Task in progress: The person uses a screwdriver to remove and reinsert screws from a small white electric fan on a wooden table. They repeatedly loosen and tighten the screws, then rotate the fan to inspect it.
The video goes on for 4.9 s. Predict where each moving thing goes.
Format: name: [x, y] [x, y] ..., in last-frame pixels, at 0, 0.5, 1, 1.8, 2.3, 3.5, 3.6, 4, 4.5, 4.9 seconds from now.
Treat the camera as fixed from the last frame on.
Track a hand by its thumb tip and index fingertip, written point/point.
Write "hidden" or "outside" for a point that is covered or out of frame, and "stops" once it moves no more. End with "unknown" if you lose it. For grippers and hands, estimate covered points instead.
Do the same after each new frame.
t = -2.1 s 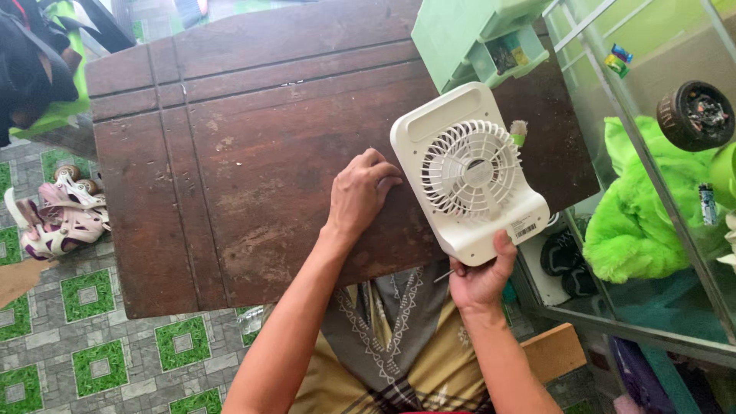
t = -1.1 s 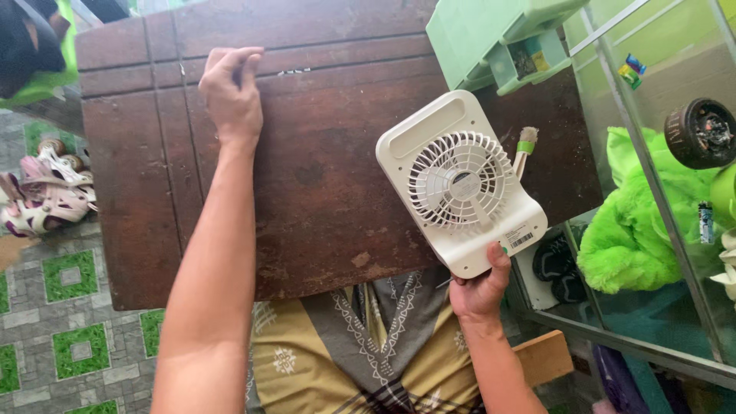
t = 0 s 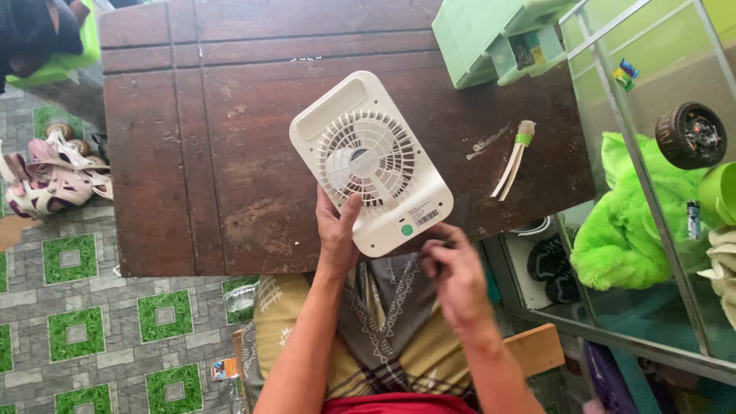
small white electric fan: [369, 163] [375, 165] [375, 162] [364, 156] [365, 157] [329, 148] [331, 149] [321, 152] [424, 139] [445, 154]
dark-handled screwdriver: hidden [523, 237] [417, 262] [406, 245] hidden hidden hidden hidden hidden hidden
left hand: [358, 197]/[344, 168] [369, 198]/[347, 165] [372, 197]/[350, 168] [377, 193]/[345, 173] [375, 191]/[347, 173] [364, 200]/[353, 189] [362, 201]/[351, 190] [349, 209]/[340, 198] [379, 196]/[379, 132] [394, 189]/[422, 123]
right hand: [439, 248]/[429, 226] [533, 235]/[514, 223] [419, 270]/[421, 250] [389, 246]/[420, 252] [398, 253]/[399, 233] [387, 228]/[405, 228] [386, 234]/[398, 231] [389, 229]/[405, 230] [373, 225]/[364, 215] [367, 217]/[360, 200]

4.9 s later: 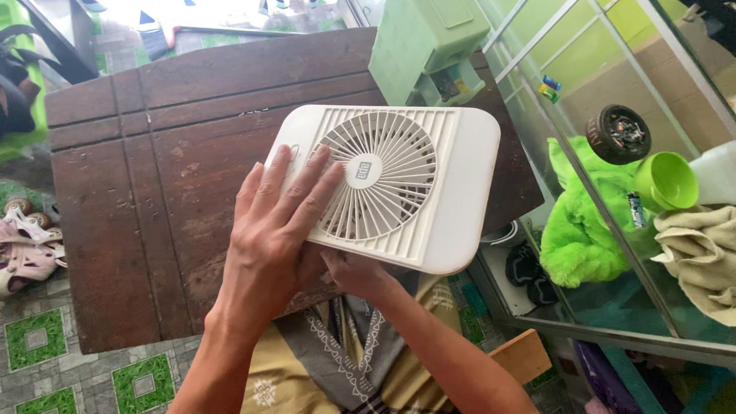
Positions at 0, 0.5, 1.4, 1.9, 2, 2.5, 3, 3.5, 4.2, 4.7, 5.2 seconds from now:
small white electric fan: [379, 184] [375, 181] [366, 172] [370, 184] [374, 185] [374, 186] [378, 185] [372, 192] [374, 200] [359, 188] [345, 179]
left hand: [327, 226]/[336, 166] [326, 228]/[330, 167] [316, 232]/[309, 167] [313, 240]/[319, 175] [312, 239]/[320, 175] [313, 239]/[322, 177] [312, 237]/[318, 178] [312, 241]/[316, 182] [328, 249]/[311, 188] [304, 240]/[293, 181] [292, 242]/[279, 182]
right hand: [323, 251]/[314, 236] [318, 247]/[307, 242] [319, 250]/[311, 245] [320, 254]/[311, 257] [318, 254]/[312, 256] [322, 264]/[308, 245] [324, 266]/[311, 248] [325, 261]/[317, 258] [345, 270]/[337, 256] [348, 273]/[357, 247] [339, 273]/[336, 256]

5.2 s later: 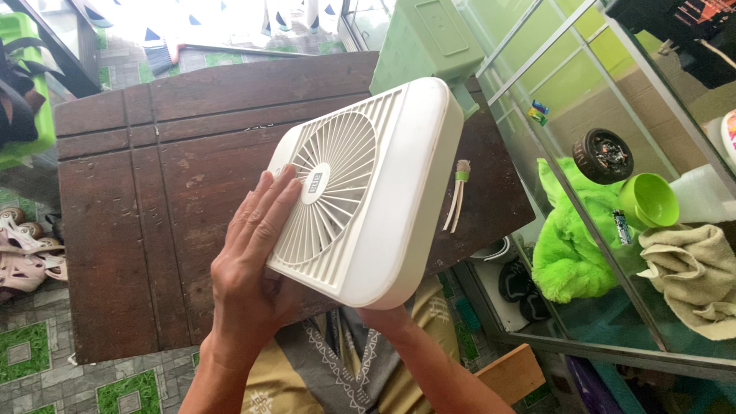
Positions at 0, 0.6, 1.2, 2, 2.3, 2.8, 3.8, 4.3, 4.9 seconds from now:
small white electric fan: [351, 191] [357, 200] [361, 207] [346, 201] [336, 196] [347, 210] [301, 173] [323, 211] [390, 181]
dark-handled screwdriver: hidden hidden hidden hidden hidden hidden hidden [409, 222] [469, 217]
left hand: [302, 246]/[294, 189] [315, 249]/[302, 193] [309, 249]/[306, 195] [314, 246]/[296, 190] [296, 246]/[283, 189] [316, 253]/[293, 200] [271, 204]/[269, 171] [290, 233]/[305, 195] [257, 239]/[250, 227]
right hand: [340, 282]/[338, 266] [330, 277]/[332, 259] [330, 286]/[328, 259] [320, 278]/[325, 247] [321, 273]/[318, 251] [323, 285]/[332, 248] [357, 222]/[349, 222] [374, 223]/[380, 212] [445, 210]/[435, 190]

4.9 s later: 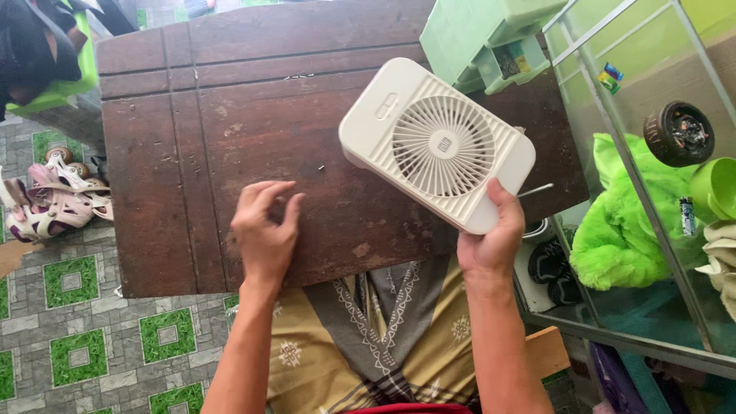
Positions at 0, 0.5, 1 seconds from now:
small white electric fan: [438, 147] [449, 160] [419, 175]
dark-handled screwdriver: [523, 193] [527, 203] [499, 205]
tiny metal screw: [321, 168] [334, 162] [287, 86]
left hand: [296, 197]/[289, 185] [331, 166]/[326, 166] [282, 89]/[279, 86]
right hand: [498, 183]/[486, 160] [503, 194]/[494, 173] [471, 198]/[465, 180]

